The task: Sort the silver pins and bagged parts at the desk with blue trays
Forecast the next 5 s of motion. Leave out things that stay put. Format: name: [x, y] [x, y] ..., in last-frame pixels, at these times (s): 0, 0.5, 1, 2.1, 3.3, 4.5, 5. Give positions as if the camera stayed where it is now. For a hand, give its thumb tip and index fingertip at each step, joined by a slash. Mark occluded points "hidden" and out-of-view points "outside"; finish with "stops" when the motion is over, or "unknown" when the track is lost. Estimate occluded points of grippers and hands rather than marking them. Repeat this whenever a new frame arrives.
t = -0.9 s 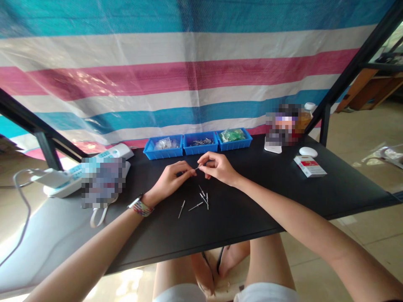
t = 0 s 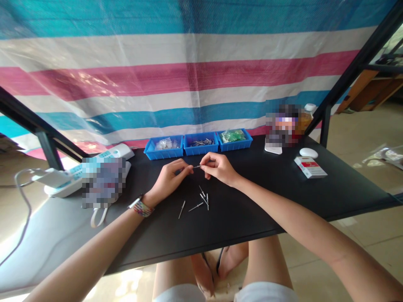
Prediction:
silver pin: [202, 190] [202, 190] [202, 190] [196, 172] [196, 167] hidden hidden
right hand: [199, 169]/[203, 166] [200, 165]/[204, 163] [200, 173]/[206, 174] [198, 175]/[199, 176] [199, 167]/[202, 165] [206, 173]/[203, 174] [203, 194]/[202, 196]

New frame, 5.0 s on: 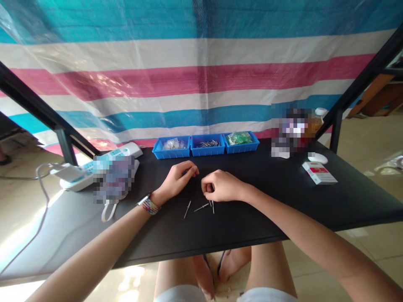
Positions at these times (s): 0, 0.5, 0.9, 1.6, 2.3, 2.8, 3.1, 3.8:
silver pin: [209, 201] [208, 191] [207, 182] [203, 170] [202, 166] [203, 166] [203, 166] [213, 142]
right hand: [208, 195]/[208, 196] [210, 186]/[209, 185] [208, 186]/[207, 183] [205, 167]/[208, 167] [206, 166]/[209, 165] [206, 164]/[209, 166] [207, 167]/[209, 165] [214, 146]/[214, 144]

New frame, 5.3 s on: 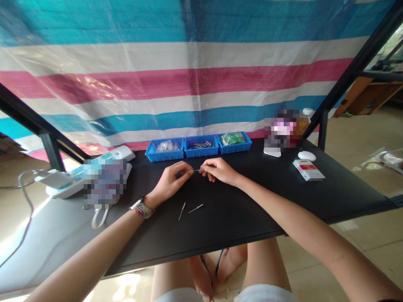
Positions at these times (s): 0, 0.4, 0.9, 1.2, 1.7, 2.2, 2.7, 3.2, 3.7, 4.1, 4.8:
silver pin: [196, 170] [196, 168] [197, 168] [196, 169] [208, 151] hidden hidden hidden hidden hidden hidden
silver pin: [196, 208] [196, 208] [196, 208] [196, 208] [196, 208] [196, 202] [198, 170] stops
right hand: [199, 169]/[201, 172] [197, 168]/[202, 169] [199, 169]/[203, 166] [200, 171]/[205, 168] [209, 153]/[207, 152] [207, 199]/[206, 199] [201, 171]/[206, 171] [199, 172]/[203, 168] [198, 167]/[201, 170] [200, 170]/[202, 166] [201, 170]/[205, 167]

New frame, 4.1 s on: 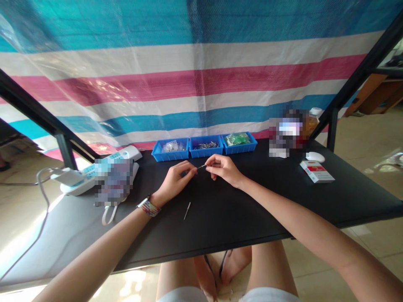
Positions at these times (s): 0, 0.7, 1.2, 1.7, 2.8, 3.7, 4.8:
silver pin: [187, 211] [187, 211] [187, 211] [189, 192] [201, 168] [200, 168] [213, 142]
left hand: [198, 170]/[195, 176] [198, 170]/[196, 179] [193, 169]/[188, 183] [195, 170]/[192, 181] [199, 171]/[195, 173] stops
right hand: [205, 170]/[207, 166] [206, 170]/[210, 167] [205, 174]/[203, 174] [200, 191]/[200, 191] [202, 166]/[206, 171] [203, 169]/[206, 168] [217, 141]/[216, 143]

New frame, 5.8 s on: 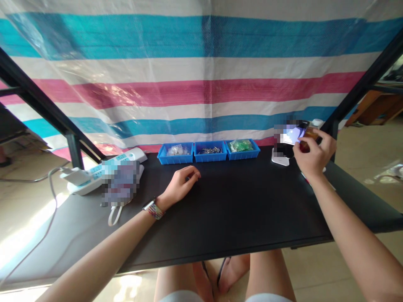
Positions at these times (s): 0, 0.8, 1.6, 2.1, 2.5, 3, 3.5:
blue plastic tray: [176, 154] [179, 154] [202, 185] [212, 179] [226, 173] [228, 163] [234, 165]
bunch of small clear bagged parts: [177, 151] [177, 151] [204, 185] [215, 179] [226, 174] [232, 185] [232, 185]
left hand: [200, 174]/[199, 180] [178, 163]/[180, 156] [206, 196]/[213, 172] unknown
right hand: [298, 143]/[298, 141] [228, 194]/[222, 196] [219, 192]/[216, 190] [219, 176]/[218, 166] [227, 164]/[221, 155] [233, 168]/[220, 158] [241, 173]/[226, 164]

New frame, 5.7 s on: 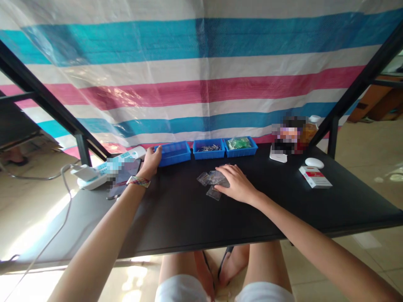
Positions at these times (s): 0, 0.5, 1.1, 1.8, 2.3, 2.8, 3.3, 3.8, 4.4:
blue tray of silver pins: [208, 149] [208, 149] [208, 149] [210, 149] [211, 148] [226, 140] [261, 158] [266, 173] [247, 168]
right hand: [215, 186]/[213, 170] [210, 198]/[205, 175] [211, 196]/[201, 191] [223, 176]/[216, 170] [226, 171]/[221, 170] [240, 153]/[233, 151] [269, 161]/[262, 157] [277, 166]/[270, 165] [242, 158]/[243, 147]

